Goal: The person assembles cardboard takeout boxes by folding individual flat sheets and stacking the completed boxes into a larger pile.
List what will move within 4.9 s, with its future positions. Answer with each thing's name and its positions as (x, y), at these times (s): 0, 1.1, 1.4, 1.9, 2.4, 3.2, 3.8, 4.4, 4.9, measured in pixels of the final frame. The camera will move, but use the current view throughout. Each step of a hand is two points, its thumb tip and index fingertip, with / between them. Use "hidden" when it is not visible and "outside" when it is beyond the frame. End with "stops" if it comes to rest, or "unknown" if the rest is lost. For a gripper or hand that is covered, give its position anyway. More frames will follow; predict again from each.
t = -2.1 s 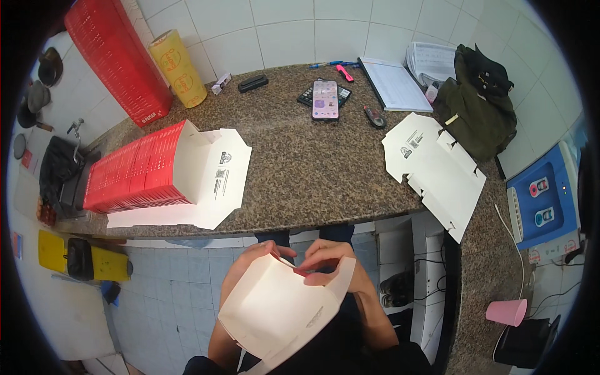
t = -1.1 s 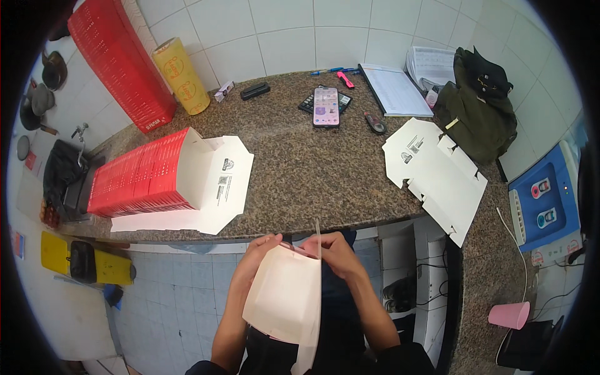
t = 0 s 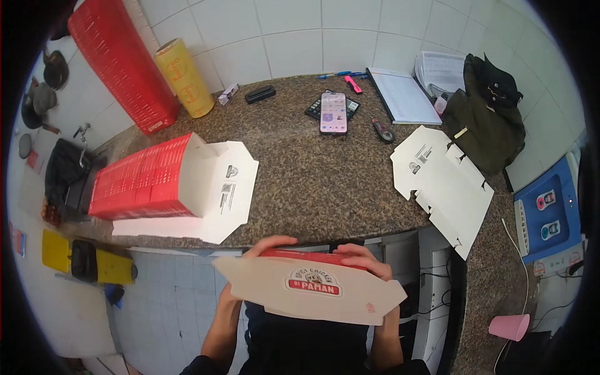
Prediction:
red and white cardboard takeout box: (309, 281) (275, 249) (237, 225) (286, 186) (213, 171) (209, 171) (206, 171) (217, 165) (269, 156)
left hand: (283, 275)/(281, 229) (247, 266)/(234, 240) (220, 220)/(217, 203) (179, 121)/(186, 120) (202, 134)/(197, 139) (203, 130)/(193, 141) (198, 128)/(195, 135) (197, 129)/(195, 137) (187, 208)/(174, 171)
right hand: (354, 283)/(342, 258) (339, 237)/(334, 219) (345, 244)/(374, 217) (294, 257)/(280, 254) (214, 204)/(208, 201) (210, 201)/(201, 187) (207, 198)/(196, 186) (221, 193)/(212, 182) (217, 193)/(212, 172)

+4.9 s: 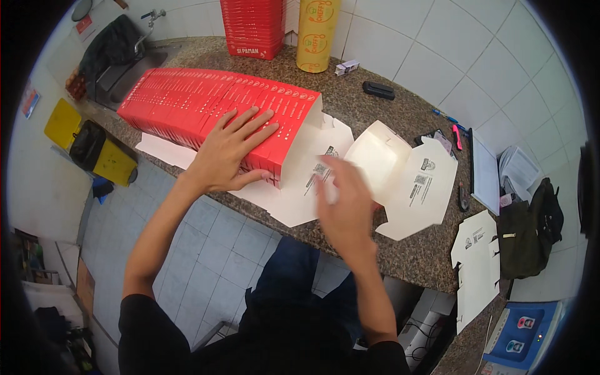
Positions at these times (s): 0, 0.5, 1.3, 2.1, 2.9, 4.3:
red and white cardboard takeout box: (398, 176) (398, 176) (423, 184) (338, 149) (327, 151) (325, 157)
left hand: (269, 171)/(277, 121) (276, 162)/(279, 121) (274, 158)/(280, 121) (283, 163)/(283, 125) (286, 162)/(286, 124) (325, 90)/(314, 96)
right hand: (320, 178)/(328, 153) (274, 169)/(273, 163) (381, 201)/(404, 176) (304, 178)/(300, 175) (297, 179)/(287, 158) (332, 131)/(330, 129)

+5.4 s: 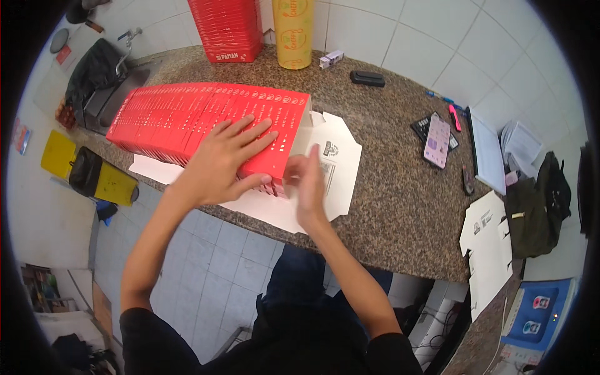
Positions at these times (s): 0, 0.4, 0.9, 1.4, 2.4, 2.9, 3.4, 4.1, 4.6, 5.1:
red and white cardboard takeout box: (314, 150) (296, 149) stops
red and white cardboard takeout box: (487, 248) (487, 248) (491, 259) (455, 271) (414, 268) (415, 306) (429, 278) (415, 271) (402, 226) (426, 277)
left hand: (267, 169)/(272, 130) (254, 162)/(255, 121) (418, 256)/(443, 241) (422, 288)/(427, 282) (388, 305)/(389, 297) (352, 275)/(416, 251) (401, 281)/(416, 259) (391, 265)/(416, 262) (394, 270)/(400, 239) (402, 303)/(426, 297)
right hand: (316, 143)/(280, 163) (390, 211)/(384, 217) (488, 302)/(489, 298) (456, 315)/(476, 300) (445, 289)/(468, 275) (401, 343)/(414, 336) (421, 336)/(440, 323) (406, 326)/(436, 306) (392, 297)/(416, 281) (446, 288)/(454, 262)

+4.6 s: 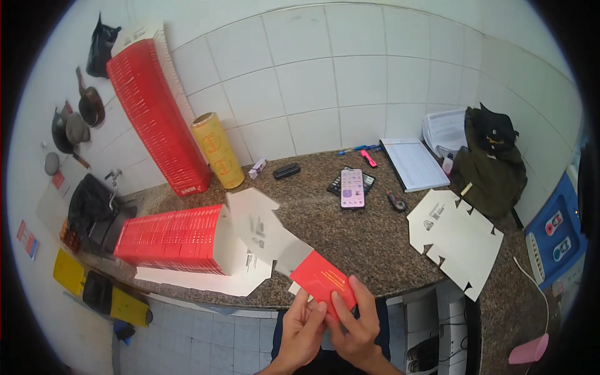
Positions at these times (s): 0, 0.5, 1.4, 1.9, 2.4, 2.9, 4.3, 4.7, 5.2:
red and white cardboard takeout box: (295, 262) (341, 295) (311, 283) (293, 296) (295, 346) (301, 351) (286, 289) (292, 254) (247, 232)
left hand: (307, 295)/(310, 274) (328, 318)/(343, 306) (316, 310)/(317, 296) (243, 285)/(257, 268) (290, 296)/(301, 297) (308, 291)/(309, 285) (270, 274)/(265, 263) (240, 191)/(254, 198) (225, 202)/(218, 212)
right hand: (323, 317)/(330, 297) (371, 294)/(380, 271) (333, 322)/(335, 309) (313, 337)/(313, 325) (338, 301)/(328, 301) (319, 310)/(321, 308) (383, 302)/(390, 281) (316, 303)/(295, 298) (252, 265)/(244, 261)

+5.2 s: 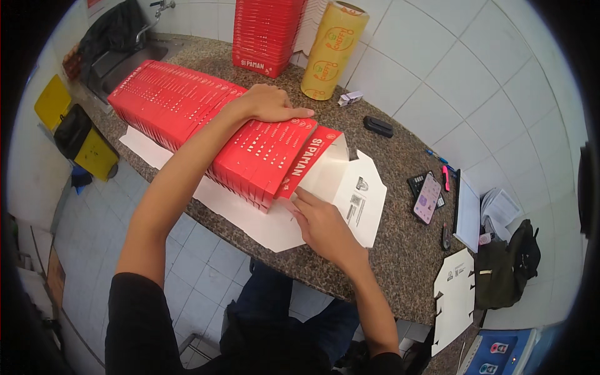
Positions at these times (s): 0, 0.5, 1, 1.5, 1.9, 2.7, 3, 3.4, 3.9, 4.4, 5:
red and white cardboard takeout box: (328, 178) (316, 181) (305, 187) stops
red and white cardboard takeout box: (455, 298) (455, 298) (455, 298) (455, 298) (455, 298) (455, 298) (454, 296) (452, 298) (447, 289) (409, 300) (409, 295)
left hand: (310, 115)/(283, 115) (312, 119)/(284, 116) (309, 119)/(290, 117) (315, 119)/(288, 117) (315, 119)/(288, 117) (301, 108)/(275, 110) (304, 103)/(284, 99) (413, 254)/(427, 243) (450, 321)/(459, 314) (429, 326)/(426, 325) (439, 314)/(438, 305)
right hand: (302, 216)/(293, 203) (288, 209)/(282, 203) (303, 196)/(301, 168) (317, 157)/(316, 154) (346, 121)/(320, 111) (415, 272)/(422, 273) (435, 326)/(445, 320) (454, 326)/(452, 326) (460, 328)/(464, 324) (447, 338)/(461, 324) (431, 333)/(444, 324)

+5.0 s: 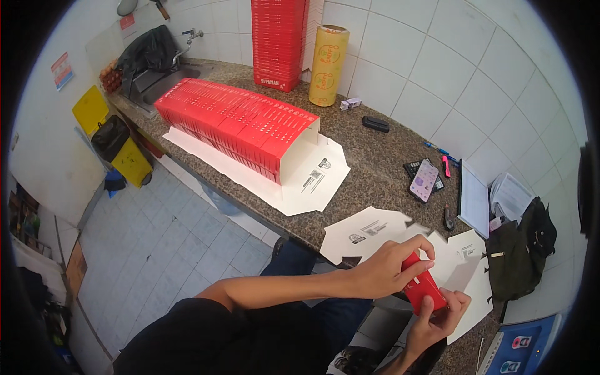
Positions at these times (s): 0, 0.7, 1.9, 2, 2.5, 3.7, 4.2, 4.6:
red and white cardboard takeout box: (403, 258) (384, 225) (386, 224) (399, 208) (375, 202) (357, 243) (321, 290) (314, 311)
left hand: (428, 263)/(427, 255) (413, 238)/(411, 228) (390, 201)/(421, 222) (414, 231)/(421, 228) (395, 247)/(415, 248) (337, 203)/(338, 182) (338, 233)/(344, 241) (349, 237)/(354, 242)
right hand: (428, 295)/(444, 287) (404, 279)/(415, 270) (403, 305)/(435, 267) (427, 306)/(445, 268) (395, 273)/(414, 255) (357, 279)/(369, 268) (381, 271)/(374, 266) (361, 292)/(364, 283)

